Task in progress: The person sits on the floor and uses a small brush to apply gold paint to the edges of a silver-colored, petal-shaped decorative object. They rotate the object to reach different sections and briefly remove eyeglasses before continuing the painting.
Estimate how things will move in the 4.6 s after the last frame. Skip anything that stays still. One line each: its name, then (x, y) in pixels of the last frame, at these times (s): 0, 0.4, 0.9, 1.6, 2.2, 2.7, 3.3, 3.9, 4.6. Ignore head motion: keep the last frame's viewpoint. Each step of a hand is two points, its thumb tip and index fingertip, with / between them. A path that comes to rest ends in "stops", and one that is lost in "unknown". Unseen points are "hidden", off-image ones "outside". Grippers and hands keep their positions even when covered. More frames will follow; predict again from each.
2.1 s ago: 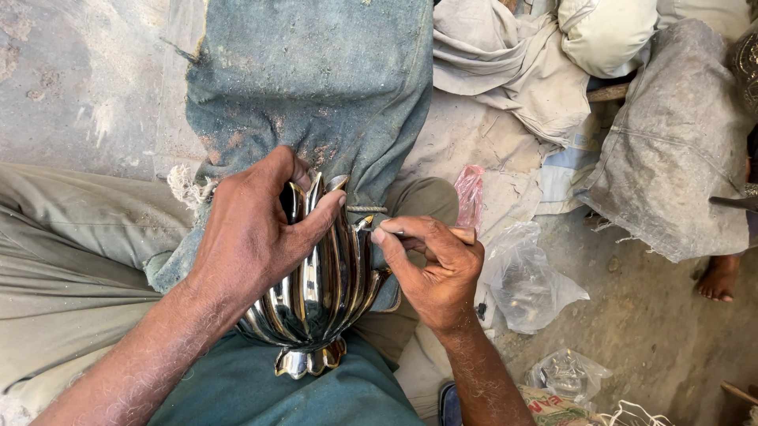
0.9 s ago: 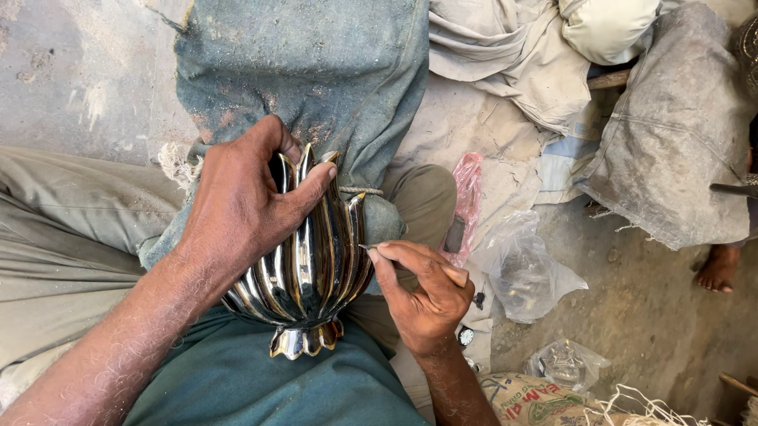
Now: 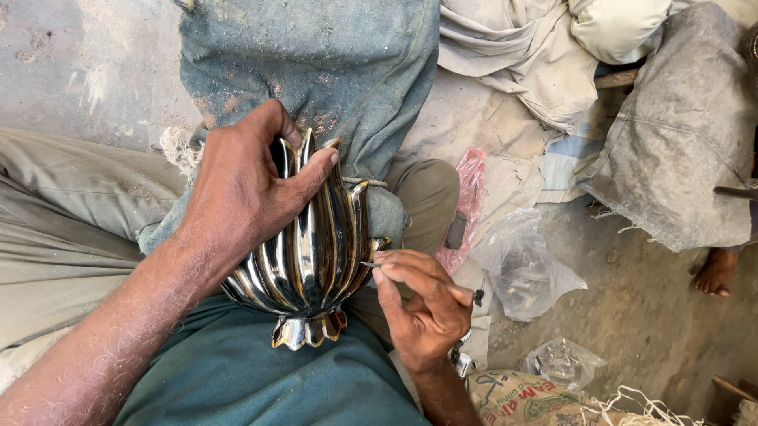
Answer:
small thin tool with wooden handle: (412, 278) (411, 278) (410, 284) (406, 306) (403, 309) (404, 315) (448, 234) (409, 166) (406, 170)
left hand: (327, 159)/(292, 150) (327, 159)/(290, 152) (326, 159)/(289, 150) (329, 155)/(291, 149) (328, 153)/(287, 147) (322, 149)/(281, 147) (331, 136)/(305, 145) (335, 142)/(314, 146) (334, 141)/(315, 144)
right hand: (375, 271)/(386, 264) (374, 264)/(387, 256) (373, 270)/(384, 265) (368, 288)/(380, 286) (366, 294)/(380, 292) (367, 299)/(381, 298) (407, 227)/(420, 221) (382, 165)/(382, 153) (375, 169)/(378, 158)

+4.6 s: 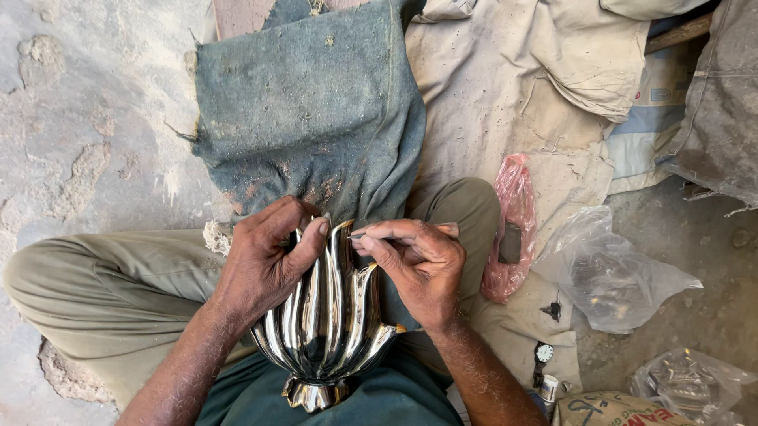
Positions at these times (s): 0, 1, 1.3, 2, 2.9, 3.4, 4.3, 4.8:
silver petal-shaped metal ornament: (322, 315) (319, 320) (319, 321) (318, 318) (296, 297) (290, 301) (284, 296) (283, 296)
small thin tool with wooden handle: (403, 235) (403, 239) (403, 239) (401, 250) (339, 358) (450, 334) (424, 332) (432, 349)
left hand: (325, 226)/(314, 229) (328, 229)/(306, 236) (327, 229)/(307, 236) (326, 226)/(302, 236) (292, 392)/(251, 345) (225, 281)/(234, 263) (223, 269)/(239, 254) (223, 266)/(238, 254)
right hand: (371, 241)/(372, 230) (370, 243)/(373, 231) (368, 243)/(373, 231) (367, 267)/(371, 258) (297, 349)/(293, 352) (419, 331)/(425, 324) (392, 330)/(390, 322) (398, 341)/(397, 339)

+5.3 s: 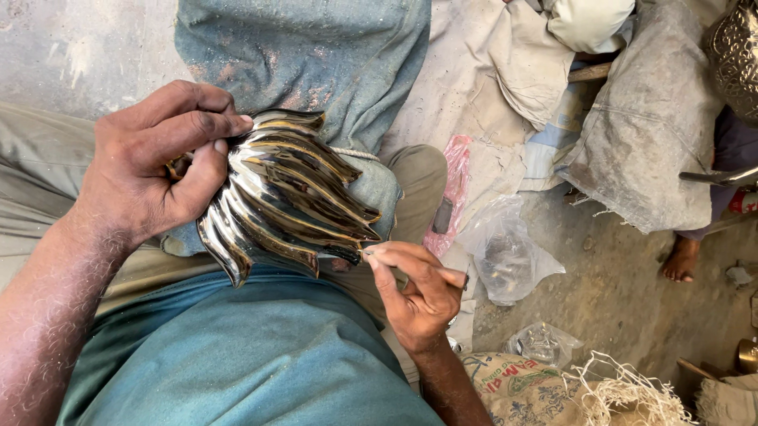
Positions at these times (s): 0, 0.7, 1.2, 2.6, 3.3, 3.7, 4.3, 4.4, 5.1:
silver petal-shaped metal ornament: (277, 189) (275, 188) (296, 228) (302, 260) (302, 258) (301, 257) (300, 258) (299, 262) (303, 145)
small thin tool with wooden handle: (412, 264) (406, 263) (429, 263) (428, 215) (425, 218) (423, 218) (423, 224) (422, 229) (441, 251)
left hand: (213, 141)/(244, 125) (212, 139)/(241, 125) (228, 227)/(224, 172) (277, 300)/(242, 214) (278, 298)/(243, 211) (275, 298)/(240, 212) (273, 297)/(237, 214) (272, 297)/(232, 216) (304, 40)/(295, 40)
right hand: (373, 262)/(383, 250) (367, 260)/(373, 252) (397, 258)/(409, 252) (397, 209)/(407, 201) (396, 212)/(409, 202) (387, 209)/(398, 203) (383, 218)/(392, 217) (383, 223)/(393, 221) (399, 254)/(411, 247)

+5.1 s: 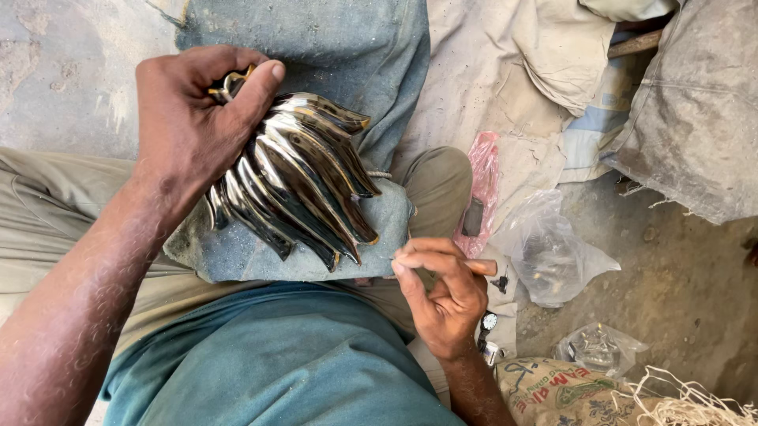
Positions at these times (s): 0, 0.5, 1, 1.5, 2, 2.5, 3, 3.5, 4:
small thin tool with wooden handle: (443, 262) (405, 241) (397, 238) (394, 240) (400, 242) (391, 238) (387, 240) (389, 243) (410, 234)
right hand: (400, 266)/(409, 259) (369, 250)/(379, 238) (359, 243)/(362, 230) (359, 244)/(358, 232) (361, 252)/(360, 242) (354, 241)/(357, 229) (352, 243)/(352, 230) (353, 249)/(351, 237) (372, 236)/(380, 224)

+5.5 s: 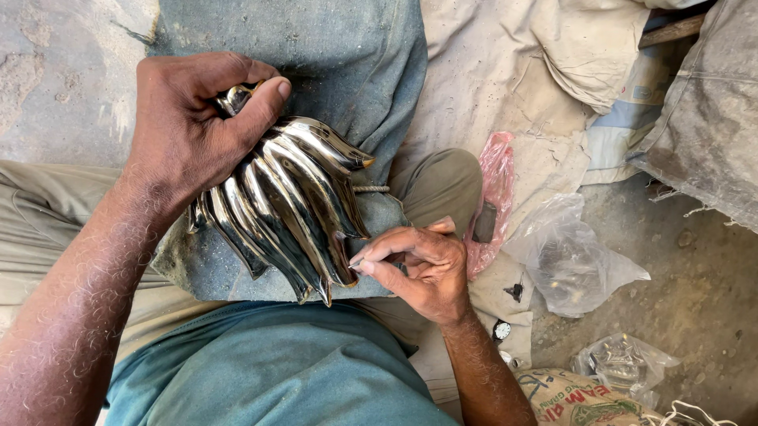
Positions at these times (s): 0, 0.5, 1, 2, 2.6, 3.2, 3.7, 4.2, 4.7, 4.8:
silver petal-shaped metal ornament: (282, 195) (281, 196) (282, 200) (278, 200) (248, 291) (235, 319) (234, 313) stops
small thin tool with wooden handle: (403, 245) (405, 250) (399, 253) (410, 271) (404, 270) (385, 268) (394, 267) (385, 285) (384, 291) (388, 278)
left hand: (279, 85)/(276, 81) (279, 86)/(276, 85) (282, 89)/(279, 86) (276, 87)/(274, 84) (221, 312)/(174, 278) (239, 343)/(167, 333) (231, 339)/(167, 330) stops
right hand: (369, 267)/(373, 258) (374, 271)/(383, 263) (359, 254)/(370, 242) (370, 279)/(377, 274) (368, 268)/(376, 261) (348, 261)/(353, 249) (352, 264)/(358, 257) (347, 273)/(348, 270) (342, 274)/(345, 272) (350, 271)/(354, 263)

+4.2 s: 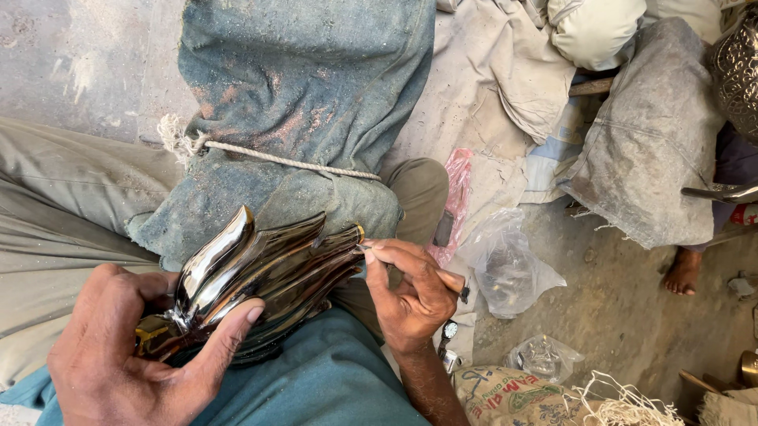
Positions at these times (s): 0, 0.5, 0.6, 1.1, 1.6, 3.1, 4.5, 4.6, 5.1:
silver petal-shaped metal ornament: (251, 286) (252, 286) (251, 285) (250, 286) (253, 285) (297, 207) (307, 227) (310, 225) (296, 237)
small thin tool with wooden handle: (410, 264) (407, 270) (407, 260) (405, 257) (400, 277) (466, 273) (426, 244) (428, 251) (439, 254)
left hand: (247, 312)/(174, 301) (246, 310)/(175, 301) (245, 311)/(173, 303) (245, 312)/(173, 302) (245, 310)/(175, 300) (230, 131)/(248, 142) (257, 161)/(247, 168) (269, 152)/(259, 159) (361, 166)/(330, 147)
right hand: (370, 254)/(377, 248) (364, 255)/(373, 251) (367, 254)/(377, 245) (363, 252)/(373, 241) (360, 261)/(368, 256) (442, 267)/(450, 259) (398, 245)/(414, 232) (399, 254)/(415, 240) (399, 260)/(419, 250)

